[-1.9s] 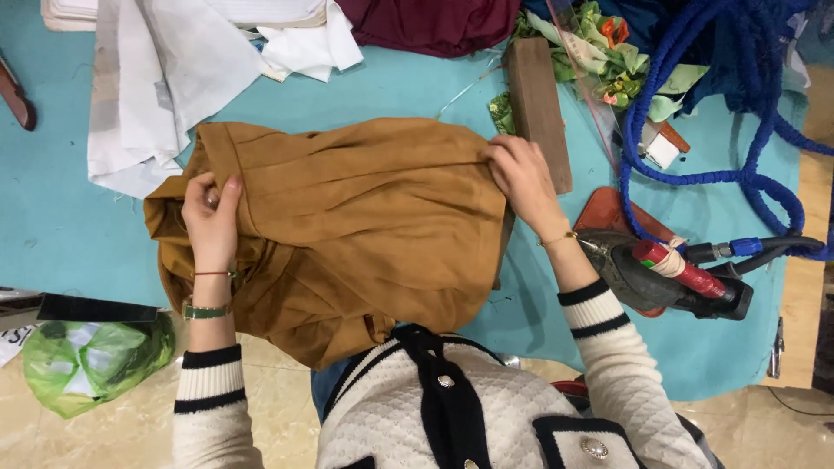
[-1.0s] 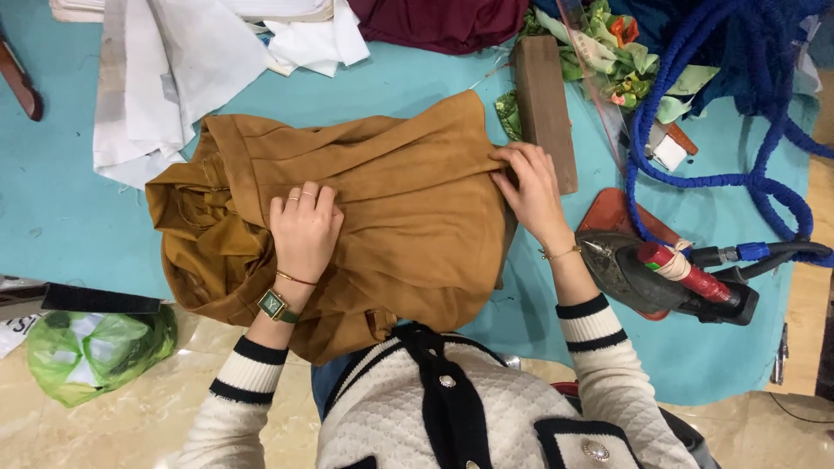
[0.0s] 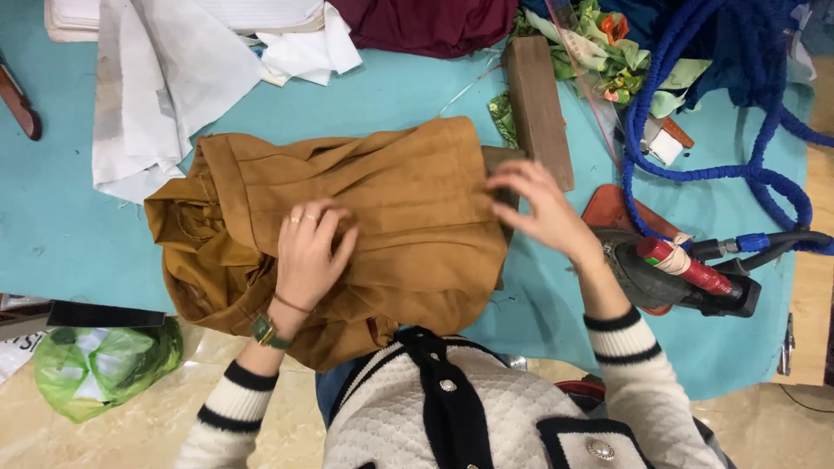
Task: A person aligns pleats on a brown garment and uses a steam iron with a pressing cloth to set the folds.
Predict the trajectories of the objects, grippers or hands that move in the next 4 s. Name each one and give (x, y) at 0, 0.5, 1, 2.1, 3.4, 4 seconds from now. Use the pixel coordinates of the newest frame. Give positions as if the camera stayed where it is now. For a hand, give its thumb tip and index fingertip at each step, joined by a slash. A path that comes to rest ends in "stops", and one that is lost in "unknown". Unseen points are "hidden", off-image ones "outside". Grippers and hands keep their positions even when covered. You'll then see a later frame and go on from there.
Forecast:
left hand: (352, 228)/(347, 216) (358, 169)/(355, 173) (357, 207)/(354, 195) (445, 217)/(458, 186) (419, 323)/(429, 310) (443, 304)/(450, 284)
right hand: (489, 209)/(484, 185) (453, 177)/(453, 153) (482, 167)/(477, 168) (507, 188)/(489, 176) (470, 243)/(467, 202) (472, 202)/(474, 193)

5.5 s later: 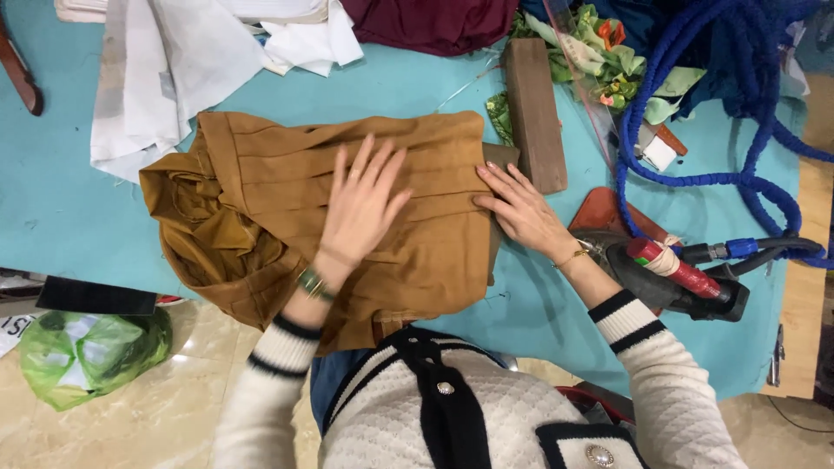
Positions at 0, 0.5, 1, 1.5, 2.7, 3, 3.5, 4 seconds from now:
left hand: (408, 187)/(399, 147) (435, 162)/(449, 148) (444, 200)/(449, 157) (445, 208)/(448, 158) (440, 206)/(445, 159) (443, 211)/(446, 158) (445, 206)/(444, 132) (449, 180)/(462, 153)
right hand: (493, 202)/(473, 197) (468, 305)/(475, 281) (464, 301)/(464, 291) (468, 274)/(461, 265) (486, 214)/(495, 207) (506, 204)/(503, 188) (477, 206)/(478, 198) (499, 221)/(484, 209)

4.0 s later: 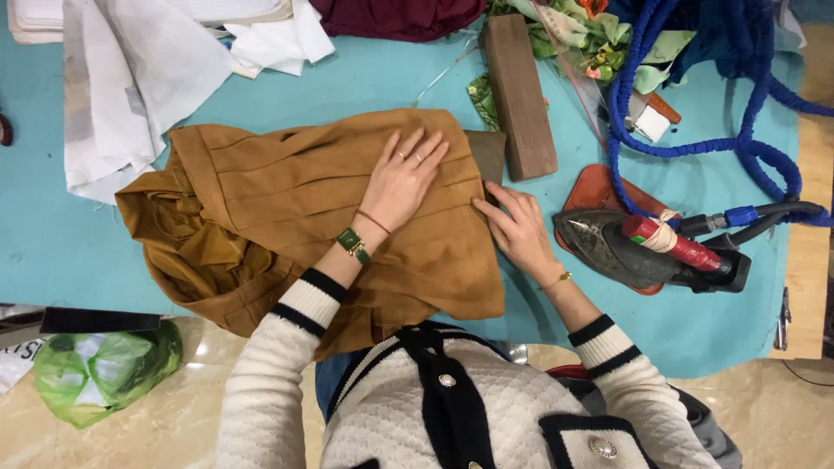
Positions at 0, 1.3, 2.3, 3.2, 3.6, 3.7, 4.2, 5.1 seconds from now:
brown pleated garment: (317, 228) (300, 237) (314, 217) (325, 216) (309, 223) (308, 225) (299, 231) (290, 243)
white pressing cloth: (133, 85) (133, 85) (133, 85) (133, 85) (133, 85) (133, 85) (133, 85) (126, 48)
left hand: (436, 173)/(447, 145) (300, 205)/(293, 184) (441, 174)/(448, 141) (454, 174)/(450, 159) (403, 194)/(383, 152) (360, 202)/(332, 164) (300, 215)/(270, 191) (118, 136)/(119, 143)
right hand: (490, 212)/(474, 201) (462, 150)/(451, 146) (464, 148)/(465, 151) (496, 159)/(489, 143) (440, 177)/(449, 134) (444, 176)/(451, 135) (465, 170)/(461, 136) (469, 174)/(465, 138)

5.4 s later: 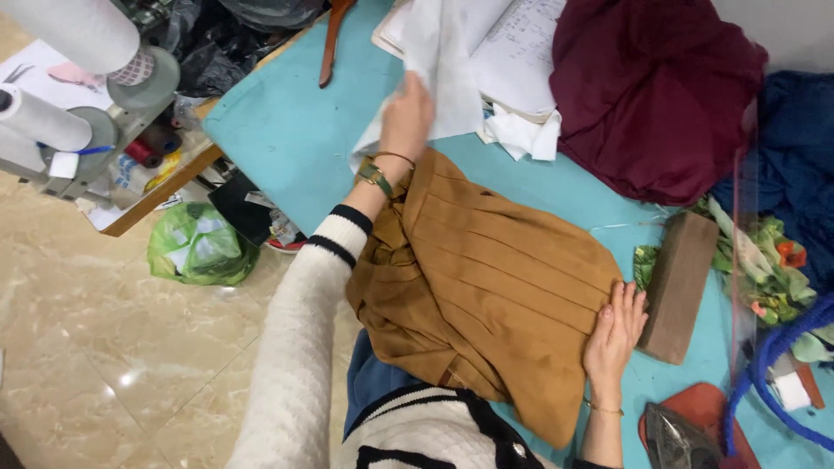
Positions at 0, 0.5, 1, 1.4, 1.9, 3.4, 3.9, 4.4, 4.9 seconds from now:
white pressing cloth: (433, 81) (582, 272) (565, 281) (545, 275) stops
steam iron with red handle: (688, 446) (688, 446) (688, 446) (688, 446) outside (685, 328) (584, 263) (622, 282) (566, 249)
left hand: (427, 97)/(420, 88) (669, 394)/(656, 382) (608, 322)/(626, 291) (598, 342)/(620, 299) (595, 359)/(621, 317) (558, 452)/(570, 418) (557, 460)/(567, 429) (471, 254)/(476, 221) (432, 249)/(426, 225)
right hand: (610, 311)/(622, 283) (618, 340)/(631, 317) (595, 395)/(605, 373) outside/(738, 462) (745, 467)/(779, 461) (663, 307)/(699, 300) (546, 250)/(578, 237) (590, 278)/(626, 256) (527, 233)/(558, 220)

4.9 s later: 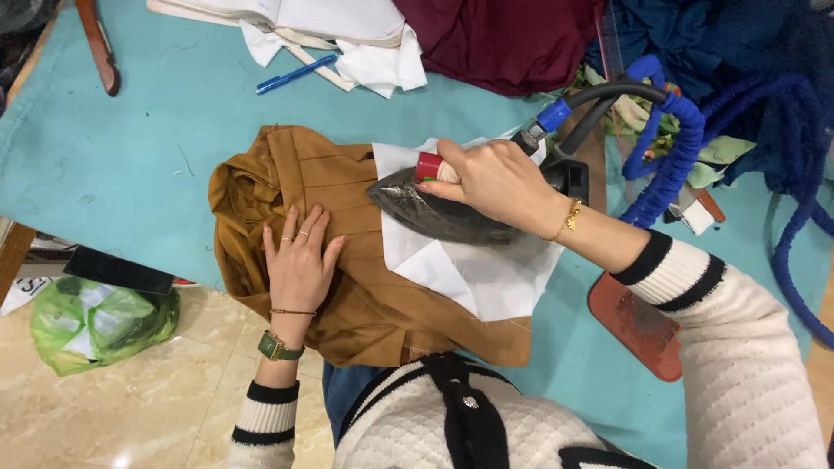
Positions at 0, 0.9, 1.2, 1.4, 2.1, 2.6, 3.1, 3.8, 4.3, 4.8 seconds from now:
steam iron with red handle: (469, 198) (549, 258) (541, 232) (570, 239) (590, 211) (567, 212) (577, 265) (511, 198) (559, 257) (597, 214)
right hand: (426, 194)/(453, 165) (517, 275)/(546, 251) (505, 246)/(537, 221) (536, 242)/(569, 223) (573, 173)/(599, 170) (542, 191)/(570, 178) (547, 265)/(573, 247) (472, 192)/(504, 169) (525, 262)/(554, 242) (580, 175)/(612, 181)

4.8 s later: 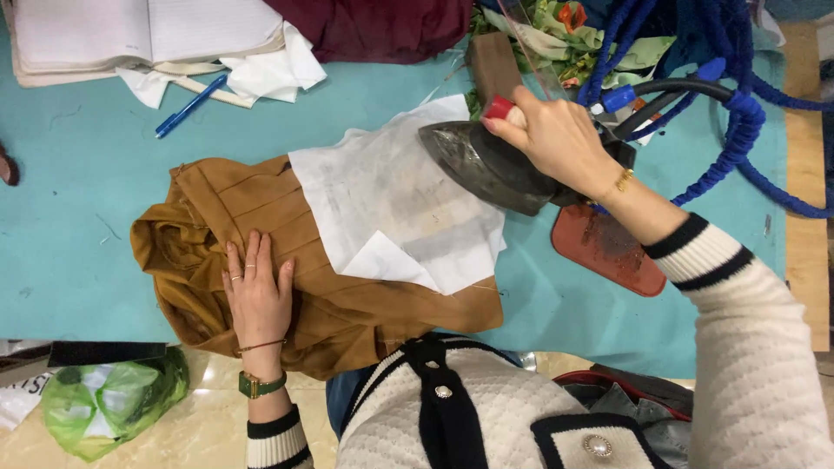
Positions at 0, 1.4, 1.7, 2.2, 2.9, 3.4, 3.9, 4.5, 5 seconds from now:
steam iron with red handle: (519, 159) (642, 245) (649, 252) stops
wooden clapper block: (495, 72) (495, 72) (495, 72) (518, 120) (436, 171) (398, 191) (447, 180) (505, 143) (507, 131)
left hand: (291, 263)/(266, 237) (292, 259)/(266, 234) (290, 261)/(266, 235) (339, 240)/(302, 209) (376, 216)/(346, 181) (375, 218)/(346, 182) (375, 217)/(346, 181) (357, 209)/(320, 180) (325, 187)/(315, 183)
right hand: (490, 125)/(527, 121) (645, 213)/(654, 225) (537, 158)/(549, 129) (494, 136)/(513, 82) (421, 189)/(428, 134) (386, 212)/(377, 164) (431, 189)/(437, 138) (487, 137)/(505, 95) (496, 138)/(508, 97)

